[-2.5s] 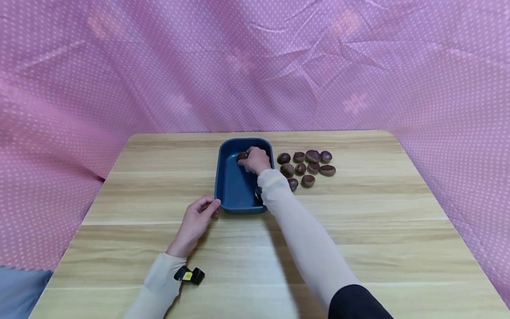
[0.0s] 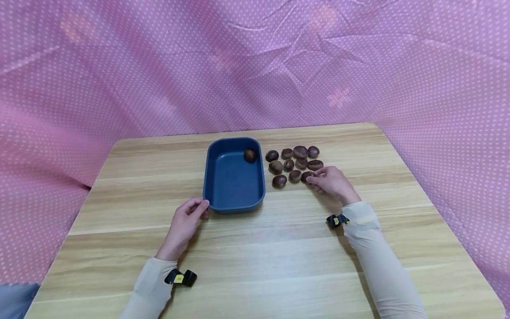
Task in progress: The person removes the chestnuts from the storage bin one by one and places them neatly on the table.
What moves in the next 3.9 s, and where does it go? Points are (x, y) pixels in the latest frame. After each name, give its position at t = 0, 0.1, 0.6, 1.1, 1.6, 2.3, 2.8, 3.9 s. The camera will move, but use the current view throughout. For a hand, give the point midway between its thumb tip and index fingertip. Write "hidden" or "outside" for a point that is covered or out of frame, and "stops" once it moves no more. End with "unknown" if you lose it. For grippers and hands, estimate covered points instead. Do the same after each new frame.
reddish-brown chestnut: (250, 155) (250, 155) (250, 155) (250, 155) (246, 156) (246, 159) (247, 151) (322, 173)
right hand: (306, 180) (306, 178) (276, 154) (245, 150) (246, 160) (243, 164) (244, 156) (317, 170)

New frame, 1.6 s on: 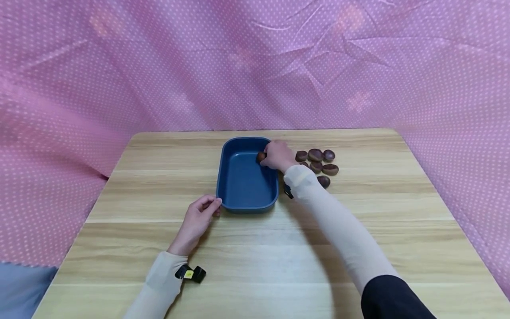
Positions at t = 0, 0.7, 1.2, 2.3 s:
reddish-brown chestnut: (261, 157) (260, 160) (263, 152) (338, 179)
right hand: (261, 160) (258, 164) (260, 157) (333, 175)

